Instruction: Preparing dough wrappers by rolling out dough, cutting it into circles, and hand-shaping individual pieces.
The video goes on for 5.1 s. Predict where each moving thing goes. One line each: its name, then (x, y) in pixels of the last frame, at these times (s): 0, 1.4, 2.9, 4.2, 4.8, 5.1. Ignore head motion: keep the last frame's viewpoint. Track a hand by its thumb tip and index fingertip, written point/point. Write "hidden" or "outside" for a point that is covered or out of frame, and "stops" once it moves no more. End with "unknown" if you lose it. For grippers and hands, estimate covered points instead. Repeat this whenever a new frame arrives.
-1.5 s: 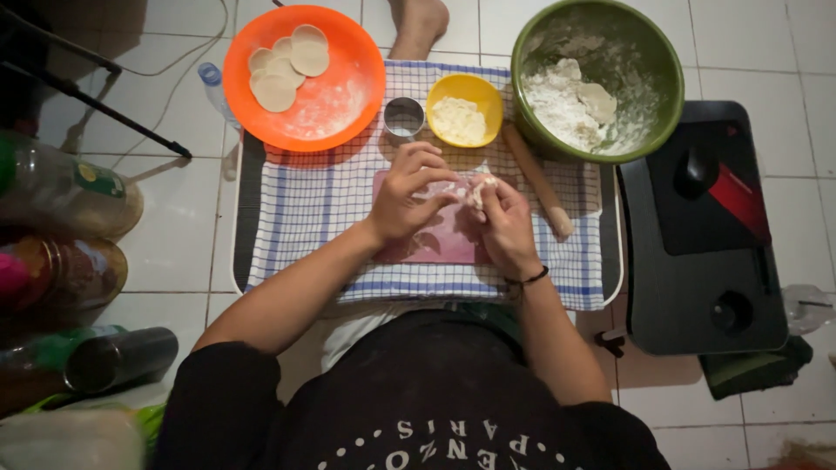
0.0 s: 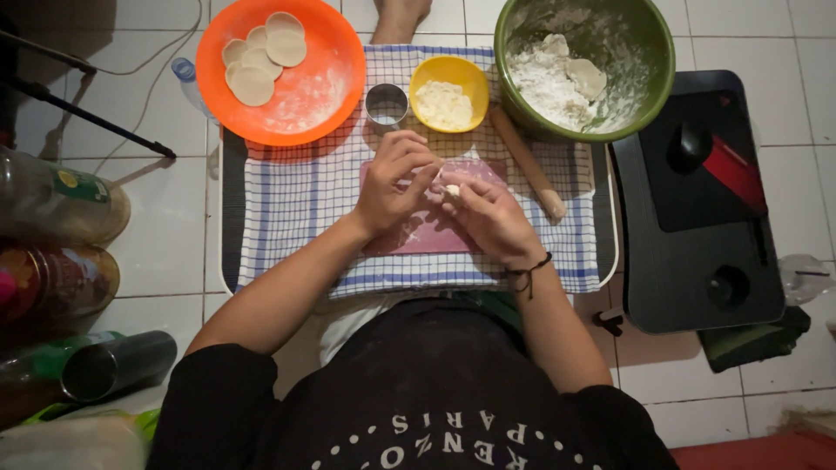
small white dough piece: (452, 191) hidden hidden hidden (432, 104) (439, 173)
left hand: (439, 167)/(443, 166) (437, 170)/(440, 169) (416, 150)/(428, 152) (418, 150)/(432, 142) (409, 138)/(415, 126) (424, 138)/(423, 133)
right hand: (463, 184)/(444, 174) (490, 182)/(477, 185) (446, 203)/(436, 188) (432, 102)/(438, 100) (464, 137)/(450, 130) (446, 171)/(435, 164)

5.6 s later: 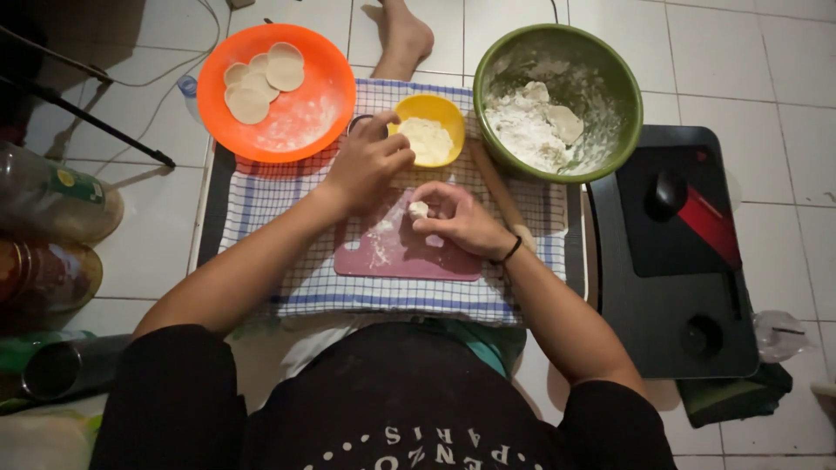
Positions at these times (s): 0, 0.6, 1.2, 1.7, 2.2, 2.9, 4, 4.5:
small white dough piece: (418, 210) (392, 221) (400, 216) (402, 215) (409, 210) (424, 187) (422, 198) (420, 198)
left hand: (404, 167)/(408, 159) (410, 177)/(407, 162) (406, 161)/(405, 163) (405, 158)/(404, 159) (408, 166)/(407, 163) (396, 150)/(405, 155) (401, 163)/(422, 156) (400, 160)/(422, 152)
right hand: (418, 231)/(413, 202) (383, 237)/(377, 211) (393, 230)/(388, 212) (394, 225)/(389, 207) (405, 218)/(400, 198) (421, 197)/(409, 192) (420, 200)/(405, 197) (423, 193)/(401, 183)

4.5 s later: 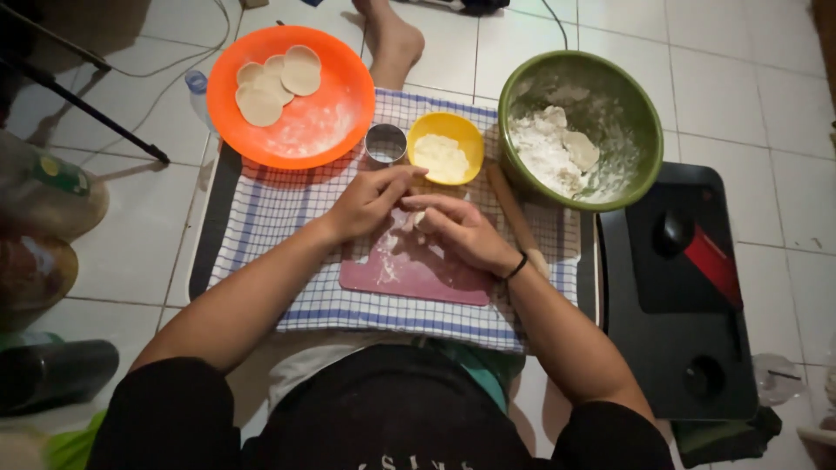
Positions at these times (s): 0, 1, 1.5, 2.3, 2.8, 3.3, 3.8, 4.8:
right hand: (427, 215)/(404, 203) (423, 216)/(414, 213) (419, 225)/(406, 216) (414, 233)/(398, 207) (416, 241)/(402, 221) (410, 238)/(393, 215) (416, 236)/(403, 204) (413, 232)/(399, 212)

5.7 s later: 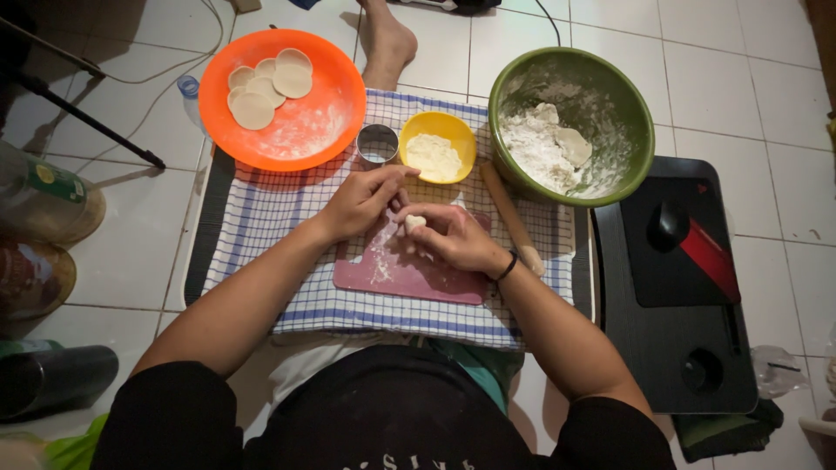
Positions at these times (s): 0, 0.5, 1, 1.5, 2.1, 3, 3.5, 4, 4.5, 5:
right hand: (410, 232)/(395, 221) (410, 250)/(395, 242) (409, 230)/(396, 215) (410, 230)/(396, 215) (412, 243)/(395, 224) (418, 214)/(399, 223) (409, 231)/(401, 219) (409, 233)/(399, 222) (409, 226)/(392, 215) (405, 238)/(396, 210)

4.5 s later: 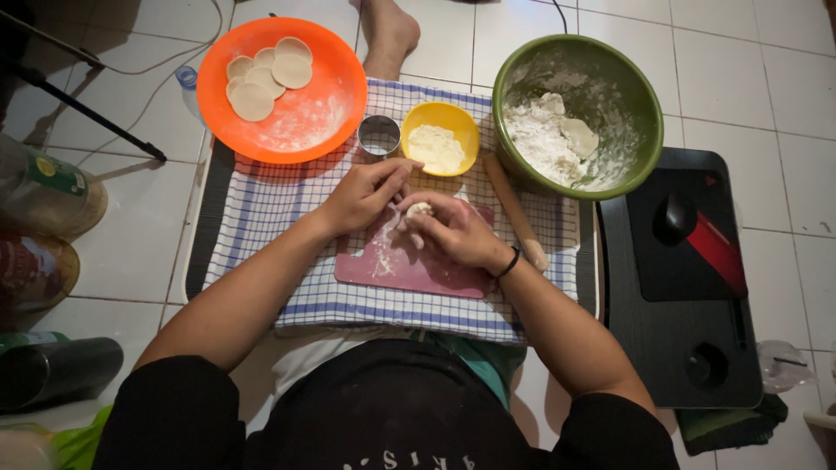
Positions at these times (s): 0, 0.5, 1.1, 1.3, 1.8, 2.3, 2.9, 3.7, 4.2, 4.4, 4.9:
right hand: (412, 218)/(395, 207) (407, 230)/(399, 202) (415, 209)/(399, 196) (417, 207)/(400, 196) (410, 214)/(398, 197) (420, 203)/(406, 202) (421, 202)/(408, 196) (416, 216)/(404, 200) stops

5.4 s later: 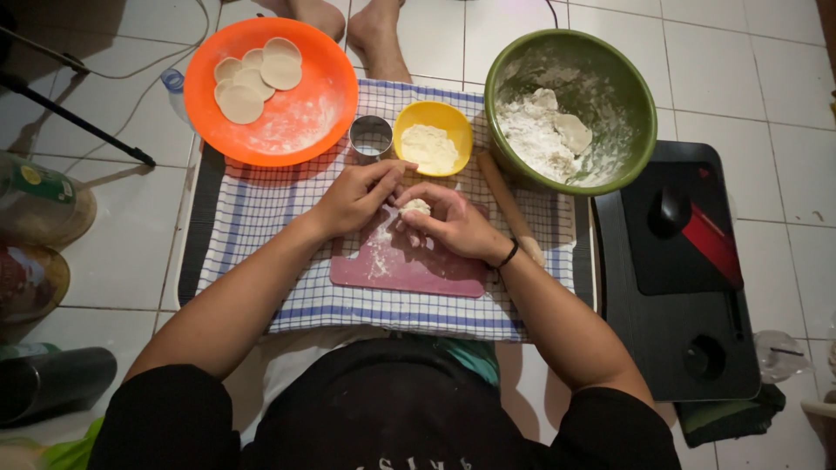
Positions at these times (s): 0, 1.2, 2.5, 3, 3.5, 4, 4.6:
small white dough piece: (415, 208) (412, 210) (404, 213) (403, 220) (409, 213) (415, 210) (403, 213)
right hand: (409, 216)/(399, 202) (408, 219)/(393, 203) (408, 219)/(389, 196) (411, 233)/(390, 207) (409, 216)/(389, 210) (411, 218)/(396, 220) (407, 209)/(388, 200)

